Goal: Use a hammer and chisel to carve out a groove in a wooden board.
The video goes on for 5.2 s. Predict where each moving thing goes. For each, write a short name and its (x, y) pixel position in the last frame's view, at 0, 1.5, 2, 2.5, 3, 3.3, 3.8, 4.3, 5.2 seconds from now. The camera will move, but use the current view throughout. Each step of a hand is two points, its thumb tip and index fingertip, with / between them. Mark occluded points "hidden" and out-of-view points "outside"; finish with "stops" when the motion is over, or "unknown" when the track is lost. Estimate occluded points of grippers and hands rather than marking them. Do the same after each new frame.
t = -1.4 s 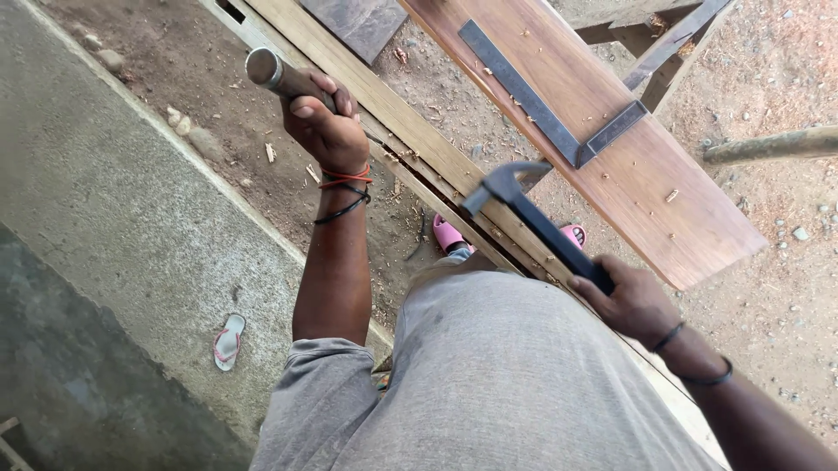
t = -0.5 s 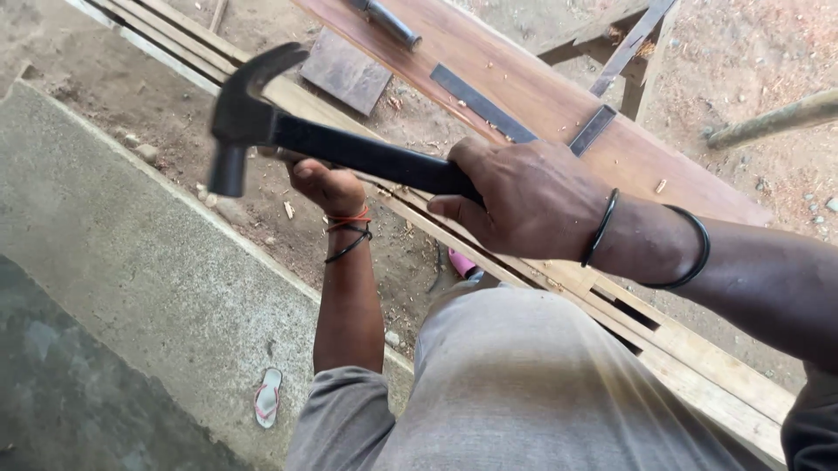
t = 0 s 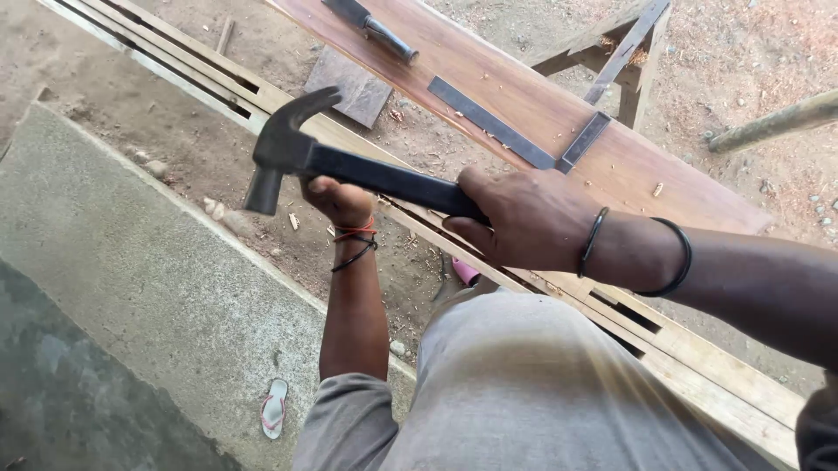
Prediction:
claw hammer with black handle: (364, 174) (351, 165) (434, 182) (551, 238) (547, 253) (545, 250) (550, 254) (555, 259) (556, 250)
narrow chisel with metal-capped wooden handle: (327, 183) (334, 180) (391, 218) (326, 166) (287, 143) (292, 146) (300, 157) (305, 157) (270, 148)
left hand: (317, 179)/(329, 153) (322, 183)/(331, 154) (385, 213)/(390, 193) (314, 171)/(341, 159) (249, 138)/(297, 140) (252, 143)/(295, 145) (254, 147)/(295, 146) (262, 149)/(300, 149) (227, 146)/(270, 136)
right hand: (452, 225)/(483, 201) (444, 220)/(476, 193) (500, 245)/(525, 229) (596, 301)/(618, 292) (592, 313)/(610, 297) (590, 312)/(610, 302) (593, 309)/(610, 301) (594, 312)/(611, 305) (592, 301)/(611, 294)

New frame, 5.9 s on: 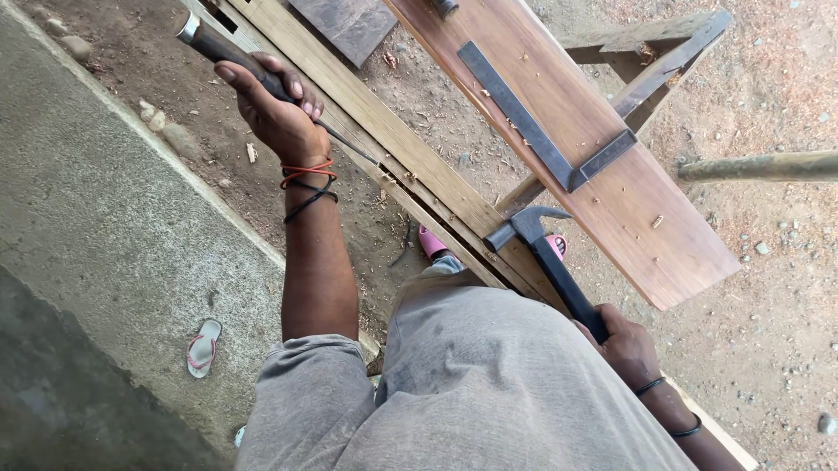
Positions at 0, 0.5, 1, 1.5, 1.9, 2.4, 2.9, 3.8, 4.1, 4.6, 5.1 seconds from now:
claw hammer with black handle: (550, 263) (548, 262) (550, 262) (549, 258) (549, 233) (408, 6) (338, 76) outside (370, 130) (387, 113) (395, 114)
narrow chisel with metal-capped wooden handle: (278, 92) (284, 88) (259, 139) (292, 87) (298, 99) (307, 105) (301, 108) (299, 120) (300, 131) (307, 123) (306, 119)
left hand: (217, 72)/(273, 69) (223, 70)/(280, 68) (197, 148)/(252, 117) (255, 80)/(303, 75) (260, 104)/(305, 88) (289, 121)/(320, 96) (280, 120)/(311, 100) (277, 136)/(306, 111) (277, 128)/(291, 109) (279, 130)/(310, 109) (274, 124)/(283, 88)
right hand: (574, 325)/(592, 324) (573, 325)/(592, 323) (573, 326)/(594, 322) (572, 324)/(590, 317) (576, 306)/(594, 305) (498, 164)/(557, 112) (506, 172)/(517, 139) (432, 124)/(475, 47) (503, 171)/(497, 153) (502, 155)/(493, 123) (521, 171)/(516, 161)

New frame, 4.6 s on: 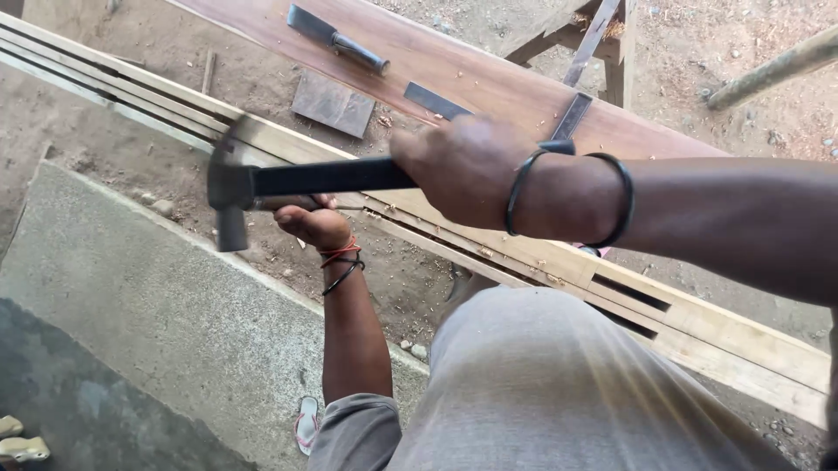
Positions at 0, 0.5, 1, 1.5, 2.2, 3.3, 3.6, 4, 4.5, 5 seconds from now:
claw hammer with black handle: (314, 177) (336, 172) (528, 197) (514, 242) (511, 237) (510, 237) (510, 237) (510, 237) (513, 233) (228, 138)
narrow chisel with metal-capped wooden handle: (301, 203) (301, 200) (321, 220) (283, 193) (253, 186) (262, 190) (265, 199) (266, 201) (277, 186) (286, 197)
left hand: (278, 216)/(303, 191) (275, 213)/(280, 184) (317, 222)/(332, 211) (230, 189)/(266, 179) (213, 187)/(253, 172) (221, 191)/(258, 173) (222, 202)/(257, 184) (226, 198)/(259, 186) (261, 192)/(286, 174) (283, 202)/(297, 184)
right hand: (419, 169)/(401, 149) (457, 173)/(450, 167) (585, 248)/(597, 230) (565, 285)/(581, 266) (559, 282)/(578, 265) (558, 282)/(577, 265) (561, 282)/(579, 263) (561, 283)/(579, 265) (560, 279)/(578, 260) (387, 227)/(408, 164)

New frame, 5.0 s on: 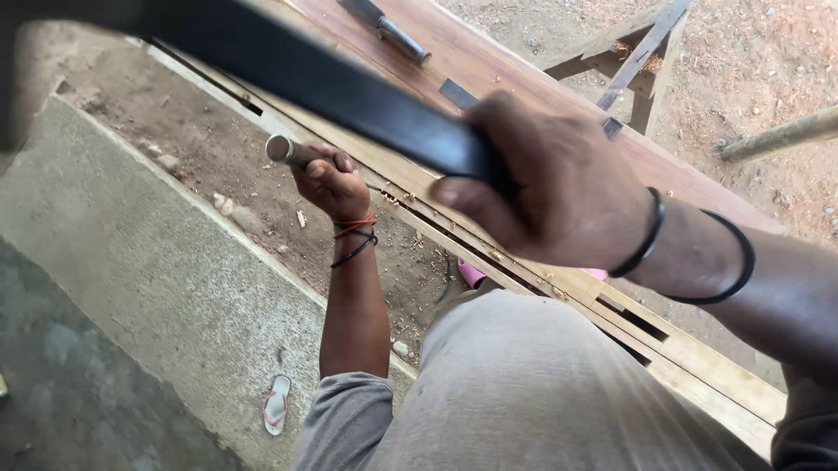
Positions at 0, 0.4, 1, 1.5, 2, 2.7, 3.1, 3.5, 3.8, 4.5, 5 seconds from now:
claw hammer with black handle: (308, 79) (356, 167) (358, 162) (297, 136) (269, 122) (367, 159) (454, 151) (527, 240) (525, 239) (521, 235) (527, 227)
narrow chisel with metal-capped wooden handle: (317, 161) (323, 178) (329, 176) (325, 175) (330, 176) (340, 174) (350, 179) (311, 145) (317, 142) (316, 176) (394, 215)
left hand: (314, 165)/(328, 151) (314, 169)/(321, 150) (317, 173)/(317, 140) (321, 175)/(319, 142) (325, 171)/(328, 144) (322, 169)/(340, 160) (345, 183)/(359, 168) (269, 128)/(305, 130) (281, 132)/(320, 138) (317, 143)/(329, 158) (391, 222)/(393, 215)
right hand: (441, 200)/(471, 142) (437, 221)/(481, 198) (434, 213)/(470, 190) (422, 218)/(455, 182) (421, 223)/(456, 184) (436, 214)/(478, 197) (518, 229)/(541, 217) (567, 288)/(585, 273) (559, 289)/(580, 276) (558, 282)/(578, 267) (564, 275)/(582, 258)

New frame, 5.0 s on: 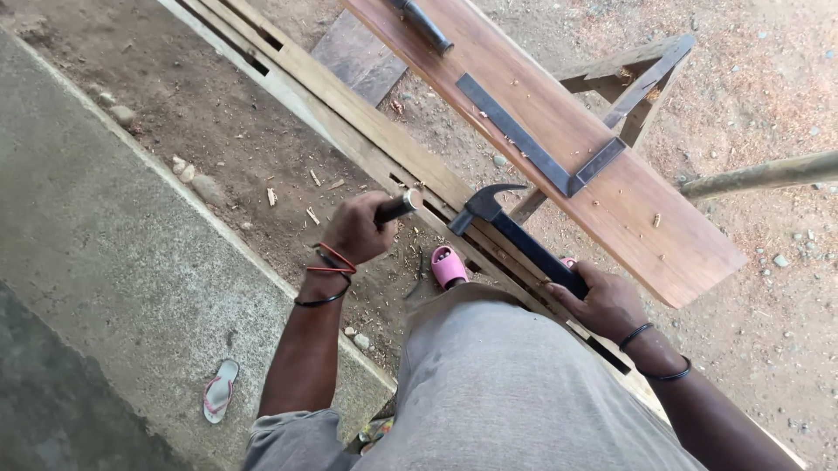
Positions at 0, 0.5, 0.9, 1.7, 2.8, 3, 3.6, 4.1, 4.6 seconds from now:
claw hammer with black handle: (520, 238) (518, 237) (518, 231) (501, 228) (502, 229) (500, 229) (505, 231) (542, 249) (560, 256)
narrow chisel with metal-capped wooden handle: (390, 209) (404, 212) (343, 233) (387, 380) (389, 355) (392, 361) (385, 346) (357, 341) (317, 301)
left hand: (386, 217)/(388, 209) (403, 214)/(411, 206) (351, 240)/(345, 235) (401, 381)/(396, 380) (405, 364)/(400, 357) (407, 372)/(403, 365) (398, 355)/(391, 352) (370, 351)/(368, 349) (331, 309)/(329, 303)
right hand: (551, 289)/(567, 274) (549, 289)/(569, 279) (548, 285)/(569, 279) (534, 274)/(556, 266) (530, 281)/(555, 274) (532, 281)/(556, 274) (535, 290)/(560, 283) (553, 309)/(601, 262) (563, 312)/(608, 285)

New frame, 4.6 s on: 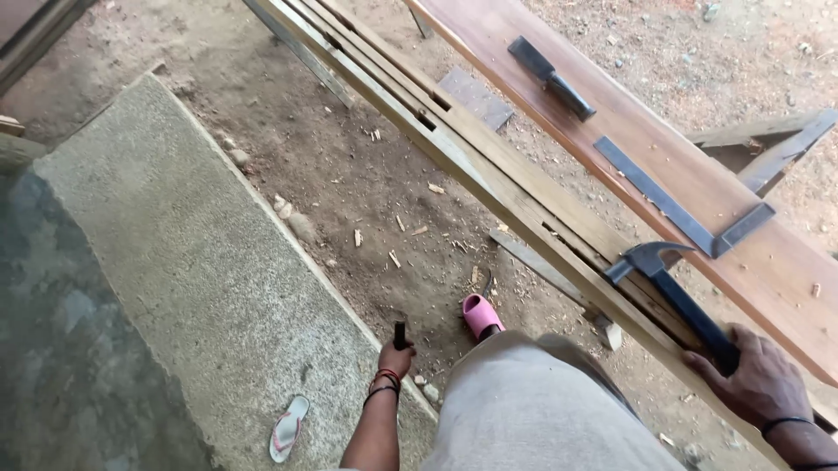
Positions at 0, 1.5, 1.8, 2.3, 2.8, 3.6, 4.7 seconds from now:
claw hammer with black handle: (678, 298) (625, 304) (622, 302) (627, 291) (632, 304) (633, 305) (645, 291)
narrow chisel with metal-capped wooden handle: (399, 338) (407, 336) (404, 304) (431, 195) (462, 162) (456, 168) (447, 175)
left hand: (413, 347)/(410, 341) (426, 344)/(422, 339) (423, 301)/(420, 299) (433, 170)/(438, 188) (446, 148)/(459, 151) (439, 151)/(455, 158) (429, 164)/(443, 170)
right hand: (690, 358)/(737, 332) (660, 362)/(693, 329) (663, 366)/(690, 320) (676, 359)/(692, 306) (679, 367)/(692, 317) (683, 368)/(696, 317) (713, 342)/(715, 319)

